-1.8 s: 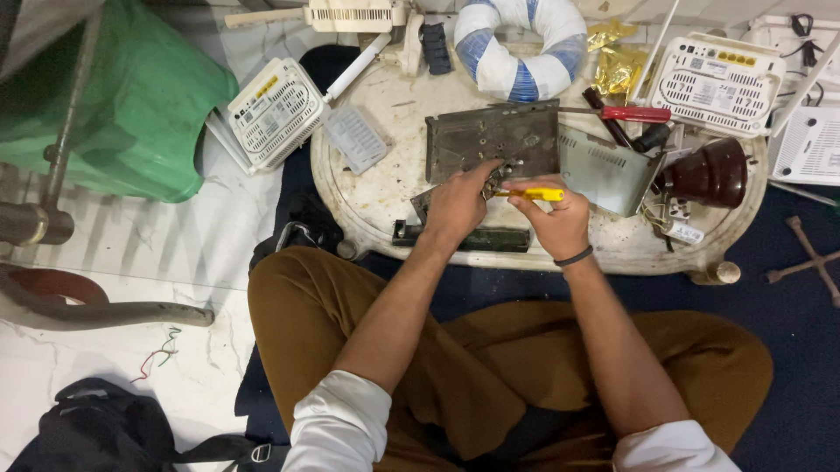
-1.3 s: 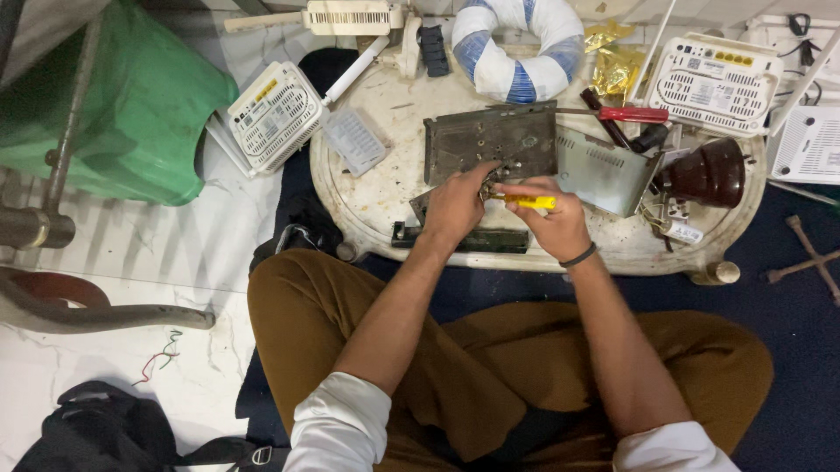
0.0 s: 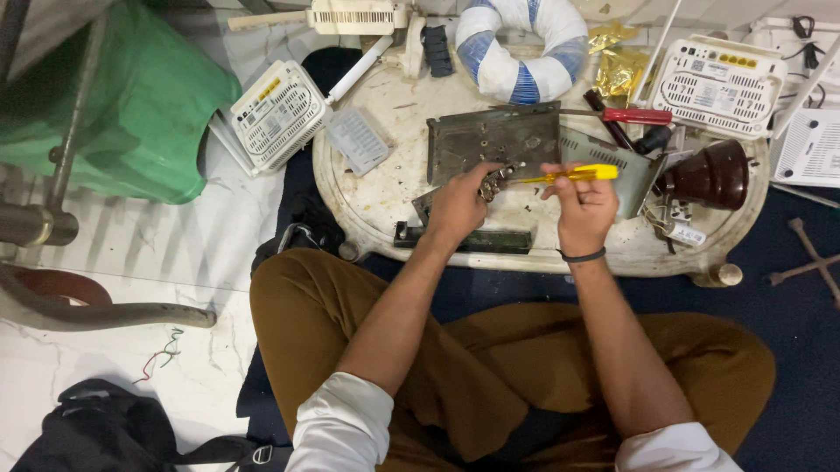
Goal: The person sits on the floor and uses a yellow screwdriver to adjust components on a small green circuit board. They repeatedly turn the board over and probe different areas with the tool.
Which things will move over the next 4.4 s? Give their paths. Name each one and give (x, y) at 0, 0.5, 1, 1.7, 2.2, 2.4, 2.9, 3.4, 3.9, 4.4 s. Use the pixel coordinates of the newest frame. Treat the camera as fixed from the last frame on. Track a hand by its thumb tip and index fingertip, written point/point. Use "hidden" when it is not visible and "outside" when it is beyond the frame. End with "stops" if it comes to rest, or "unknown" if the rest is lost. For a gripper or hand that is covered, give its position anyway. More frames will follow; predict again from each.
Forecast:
yellow screwdriver: (572, 174) (549, 183) (525, 213) (545, 176) (555, 175) (545, 183) (521, 207) (539, 190) (532, 196) (526, 212)
right hand: (563, 177)/(568, 166) (536, 188)/(540, 178) (507, 210)/(512, 205) (535, 175)/(537, 172) (546, 173)/(546, 169) (532, 183)/(537, 175) (505, 206)/(509, 199) (520, 186)/(534, 185) (520, 202)/(516, 191) (502, 208)/(524, 207)

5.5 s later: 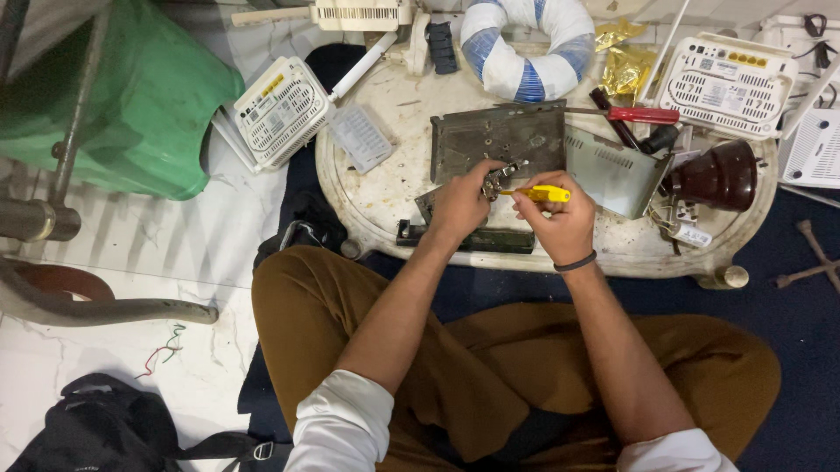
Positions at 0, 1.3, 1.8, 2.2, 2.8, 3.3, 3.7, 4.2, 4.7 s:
yellow screwdriver: (538, 193) (534, 193) (530, 199) (533, 201) (550, 194) (560, 183) (549, 189) (534, 190) (531, 196)
right hand: (517, 195)/(531, 186) (514, 199)/(524, 189) (510, 206)/(515, 193) (508, 207)/(509, 192) (528, 196)/(528, 176) (543, 181)/(544, 173) (527, 189)/(529, 177) (520, 197)/(530, 179) (516, 198)/(526, 186)

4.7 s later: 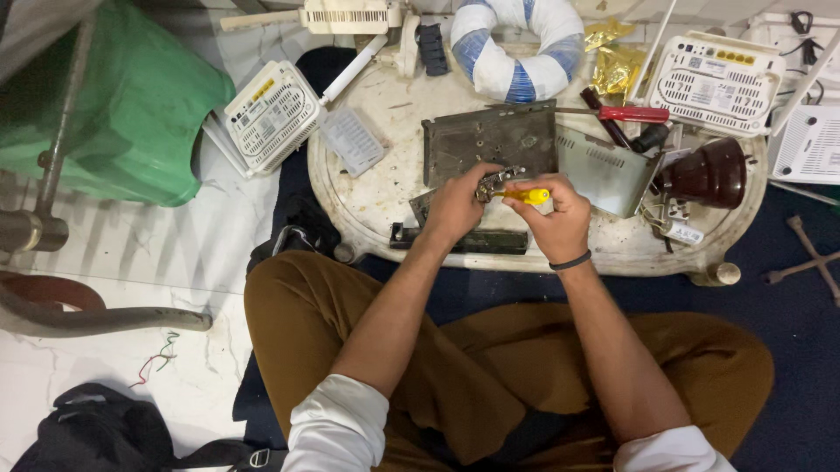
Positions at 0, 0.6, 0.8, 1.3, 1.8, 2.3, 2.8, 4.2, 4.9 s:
yellow screwdriver: (524, 195) (524, 190) (521, 196) (524, 194) (532, 192) (530, 191) (526, 198) (548, 184) (562, 157)
small green circuit board: (495, 184) (496, 182) (495, 183) (495, 183) (499, 183) (498, 182) (497, 185) (504, 182) (507, 197)
left hand: (479, 198)/(498, 167) (484, 197)/(499, 167) (481, 198)/(500, 166) (481, 197)/(499, 167) (484, 190)/(502, 165) (485, 194)/(500, 167) (485, 196)/(500, 170) (490, 199)/(506, 163) (497, 201)/(501, 173)
right hand: (509, 199)/(519, 186) (512, 199)/(509, 184) (510, 199)/(514, 183) (511, 197)/(516, 184) (513, 192)/(522, 180) (509, 193)/(522, 184) (514, 203)/(507, 189) (522, 188)/(534, 165) (547, 170)/(540, 156)

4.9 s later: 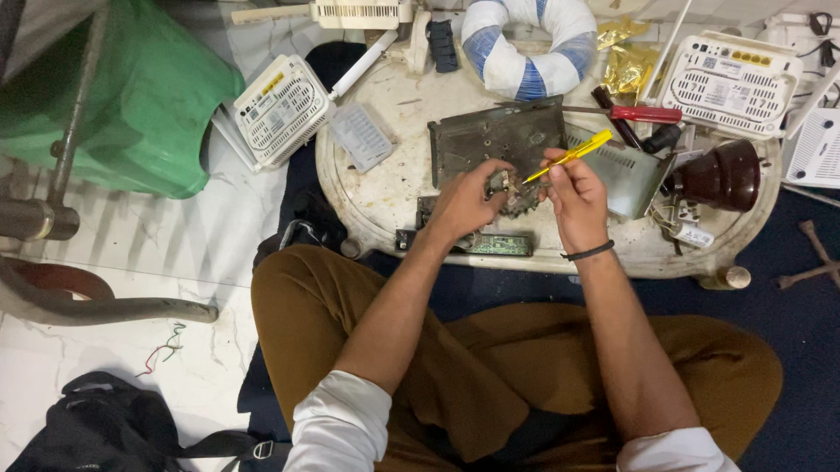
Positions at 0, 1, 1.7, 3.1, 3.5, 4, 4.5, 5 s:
yellow screwdriver: (570, 156) (572, 175) (565, 166) (581, 175) (572, 177) (563, 182) (576, 180) (565, 184)
small green circuit board: (513, 195) (516, 212) (516, 209) (503, 185) stops
left hand: (503, 199)/(508, 171) (518, 213)/(519, 190) (511, 211)/(516, 187) (489, 188)/(502, 167) (489, 184)/(499, 164) (494, 188)/(503, 161) (487, 196)/(512, 164) (486, 195)/(513, 166)
right hand: (555, 168)/(548, 154) (561, 165)/(561, 173) (566, 172)/(556, 165) (558, 176)/(563, 165) (550, 177)/(557, 167) (539, 182)/(548, 173) (550, 178)/(560, 169) (536, 185)/(546, 175)

